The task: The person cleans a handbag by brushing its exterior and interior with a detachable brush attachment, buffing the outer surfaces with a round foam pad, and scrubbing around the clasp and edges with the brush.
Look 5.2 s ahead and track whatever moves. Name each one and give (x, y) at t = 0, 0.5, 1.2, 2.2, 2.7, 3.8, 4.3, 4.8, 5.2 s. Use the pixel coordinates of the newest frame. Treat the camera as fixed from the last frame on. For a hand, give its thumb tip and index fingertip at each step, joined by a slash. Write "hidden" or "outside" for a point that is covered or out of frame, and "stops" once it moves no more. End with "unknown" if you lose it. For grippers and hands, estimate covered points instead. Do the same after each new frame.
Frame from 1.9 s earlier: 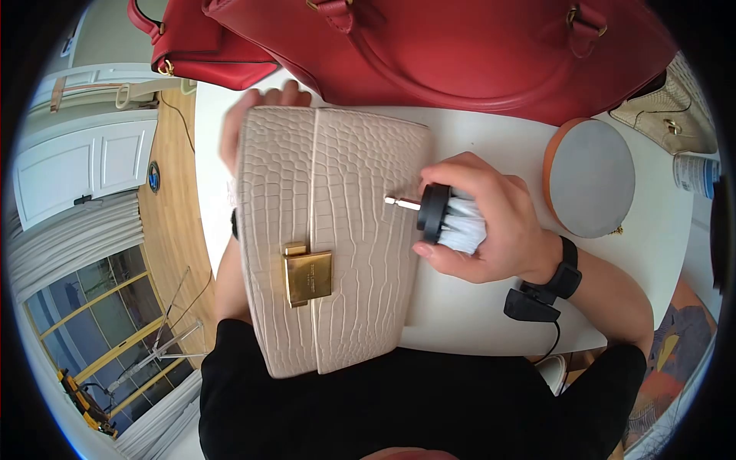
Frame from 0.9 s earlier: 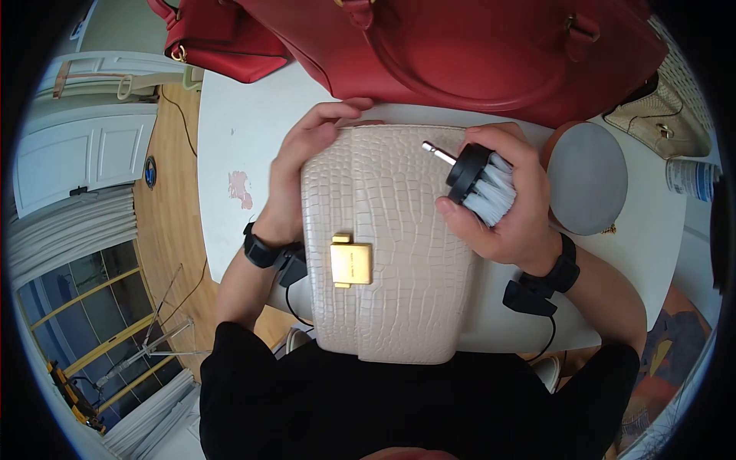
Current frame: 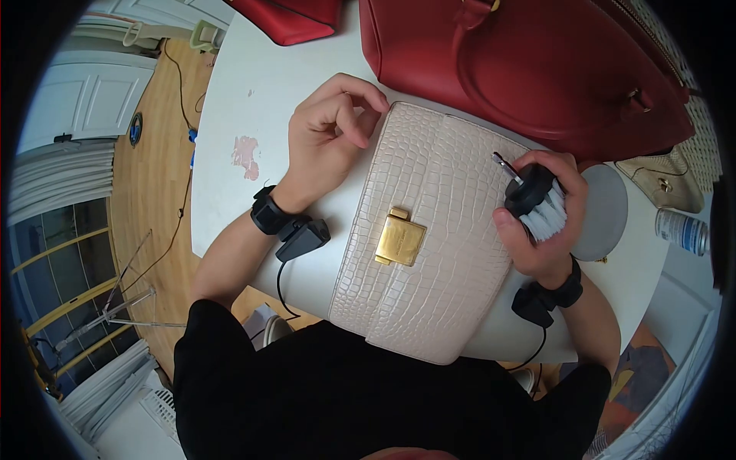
black brush attachment with white bristles: (535, 200) (535, 200) (545, 189) (560, 174) (563, 176) (574, 182) (548, 178) (586, 181) (593, 167)
left hand: (372, 119)/(358, 142) (380, 232)/(404, 198) (381, 254)/(399, 217) (381, 255)/(395, 222) (386, 263)/(397, 227) (386, 267)/(401, 232) (388, 267)/(403, 233) (387, 266)/(402, 233) (386, 272)/(406, 237)
right hand: (496, 208)/(536, 154) (495, 211)/(535, 152) (507, 200)/(550, 144) (545, 193)/(559, 129) (555, 196)/(560, 128) (543, 200)/(581, 132) (505, 185)/(554, 130) (545, 190)/(598, 136) (597, 183)/(588, 128)

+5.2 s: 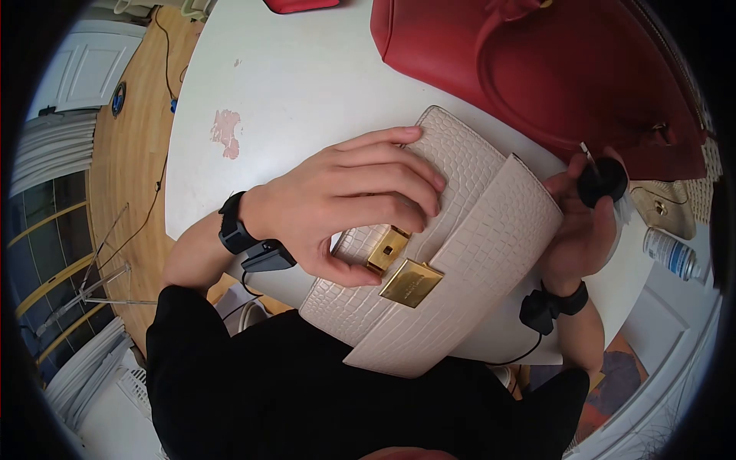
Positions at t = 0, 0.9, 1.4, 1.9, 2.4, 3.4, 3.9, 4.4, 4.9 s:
beige crocodile-pattern handbag: (437, 244) (433, 244) (433, 245) (444, 247) (428, 230) (424, 251) (422, 250) (412, 254) (406, 250)
black brush attachment with white bristles: (604, 186) (585, 189) (576, 183) (575, 179) (570, 175) (564, 173) (563, 172) (490, 269) (473, 268)
left hand: (382, 274)/(406, 237) (382, 286)/(406, 244) (374, 305)/(401, 248) (412, 321)/(354, 310) outside (419, 214)/(407, 204) (424, 190)/(419, 184) (437, 112)/(462, 122) (382, 113)/(391, 120)
right hand: (608, 205)/(601, 145) (569, 206)/(588, 144) (560, 198)/(578, 140) (555, 190)/(574, 135) (553, 187)/(570, 135) (546, 184)/(563, 133) (541, 182)/(563, 133) (449, 287)/(482, 208) (457, 287)/(442, 221)

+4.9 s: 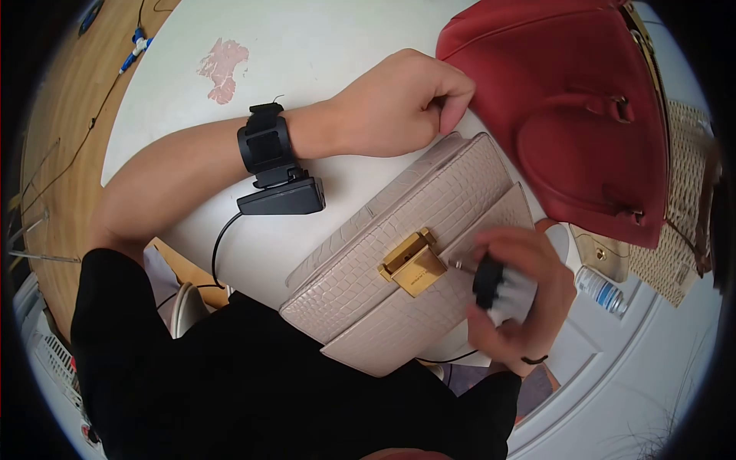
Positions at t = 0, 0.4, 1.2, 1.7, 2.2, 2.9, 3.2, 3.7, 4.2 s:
beige crocodile-pattern handbag: (408, 255) (409, 252) (416, 255) (420, 254) (396, 270) (406, 240) (422, 245) stops
black brush attachment with white bristles: (500, 287) (474, 349) (422, 366) (480, 286) (489, 247) (412, 264) (408, 258) (472, 180) (492, 160)
left hand: (417, 112)/(430, 125) (409, 117)/(428, 132) (467, 160)/(489, 145) (478, 134)/(479, 144) (473, 144)/(462, 156) (465, 144)/(449, 152) (466, 142)/(452, 156) (440, 138)/(442, 155) (441, 143)/(439, 150)
right hand: (470, 299)/(491, 245) (448, 347)/(469, 332) (426, 337)/(456, 352) (472, 286)/(489, 271) (454, 275)/(490, 221) (416, 281)/(414, 266) (418, 278)/(397, 260) (452, 207)/(456, 170) (476, 190)/(490, 143)

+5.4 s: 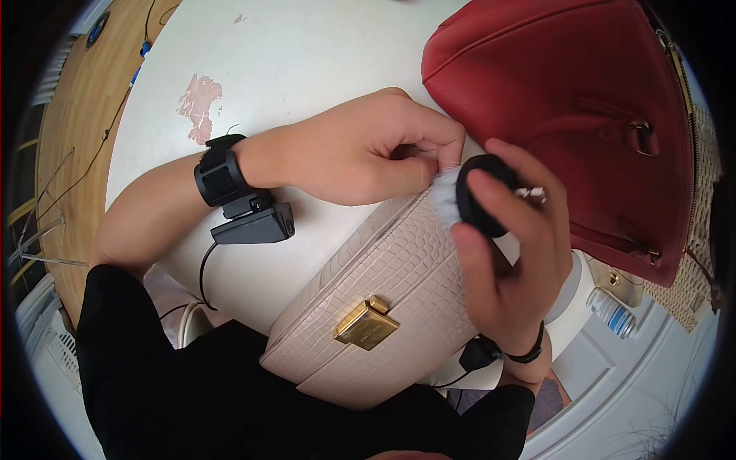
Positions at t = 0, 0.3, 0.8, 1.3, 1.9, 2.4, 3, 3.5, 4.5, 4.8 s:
beige crocodile-pattern handbag: (382, 299) (376, 298) (377, 299) (378, 300) (378, 301) (378, 302) (367, 303) (370, 304) (379, 303) (378, 302)
black brush attachment with white bristles: (477, 195) (418, 252) (430, 238) (471, 196) (438, 218) (460, 202) (406, 266) (414, 272) (454, 218) (421, 250)
left hand: (422, 170)/(418, 179) (421, 170)/(422, 182) (417, 168)/(427, 185) (435, 165)/(440, 182) (437, 167)/(444, 186) (450, 155)/(443, 185) (454, 152)/(438, 189) (460, 149)/(435, 189) (439, 173)/(438, 190) (433, 166)/(441, 187)
right hand: (464, 226)/(474, 179) (412, 294)/(391, 276) (423, 280)/(405, 251) (456, 236)/(467, 187) (429, 258)/(417, 225) (447, 244)/(444, 201) (400, 314)/(385, 290) (398, 306)/(392, 294) (403, 274)/(407, 260) (398, 287)/(400, 274)

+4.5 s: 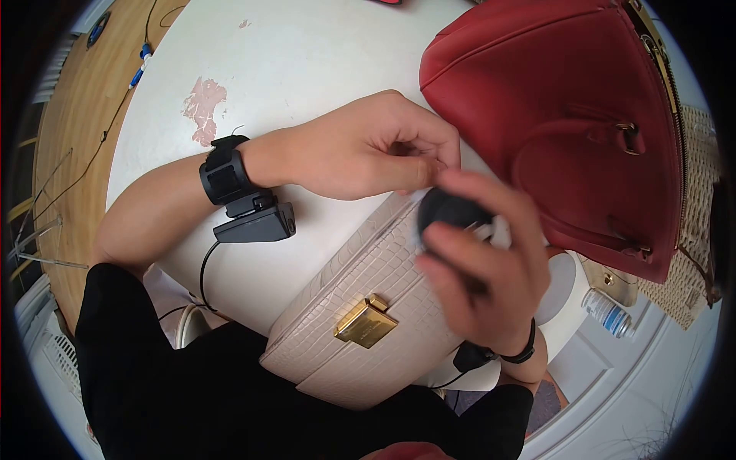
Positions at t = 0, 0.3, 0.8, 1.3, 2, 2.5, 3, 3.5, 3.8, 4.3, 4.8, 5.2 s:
beige crocodile-pattern handbag: (379, 301) (379, 300) (380, 302) (366, 307) (383, 307) (386, 314) (398, 314) (401, 315) (402, 315) (399, 316) stops
black brush attachment with white bristles: (451, 219) (421, 249) (458, 210) (392, 282) (494, 225) (473, 285) (454, 339) (462, 330) (489, 327) (490, 326) (477, 335) (473, 336)
left hand: (436, 176)/(436, 193) (431, 170)/(438, 190) (424, 180)/(435, 190) (419, 178)/(430, 191) (431, 192)/(435, 196) (432, 216)/(431, 201) (438, 213)/(427, 200) (438, 212)/(430, 200) (440, 212)/(432, 200) (441, 210)/(433, 201) (439, 208)/(433, 200) (438, 213)/(437, 197)
right hand: (403, 273)/(407, 258) (398, 285)/(400, 271) (434, 244)/(449, 222) (388, 318)/(378, 304) (467, 260)/(467, 218) (462, 307)/(445, 286) (450, 351)/(446, 322) (444, 353)/(461, 319) (464, 338)/(497, 300) (472, 347)/(498, 313) (453, 372)/(462, 339) (455, 356)/(473, 320)

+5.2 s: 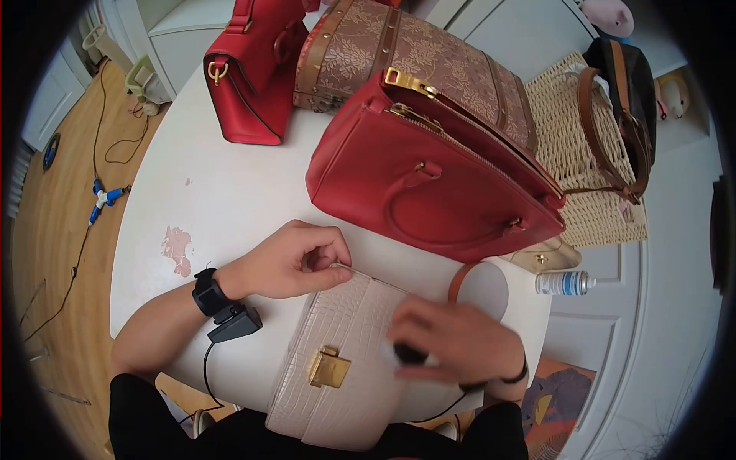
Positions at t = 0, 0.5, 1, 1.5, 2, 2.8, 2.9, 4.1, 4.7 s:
beige crocodile-pattern handbag: (347, 359) (352, 356) (359, 358) (342, 368) (275, 344) (311, 404) (295, 389) (250, 319) (266, 303)
black brush attachment with white bristles: (408, 351) (448, 288) (427, 372) (447, 402) (351, 394) (345, 391) (361, 331) (321, 301) (302, 343)
left hand: (344, 279)/(340, 268) (339, 292)/(354, 267) (344, 278)/(357, 269) (339, 259)/(353, 254) (343, 249)/(368, 259) (359, 235)/(382, 285) (360, 262)/(374, 276) (301, 170)/(326, 209) (304, 172)/(319, 221)
right hand: (405, 372)/(398, 338) (430, 302)/(446, 276) (415, 379)/(412, 355) (431, 410)/(430, 371) (336, 398)/(336, 379) (314, 434)/(346, 402) (346, 334)/(374, 321) (292, 306)/(306, 305) (285, 336)/(309, 337)

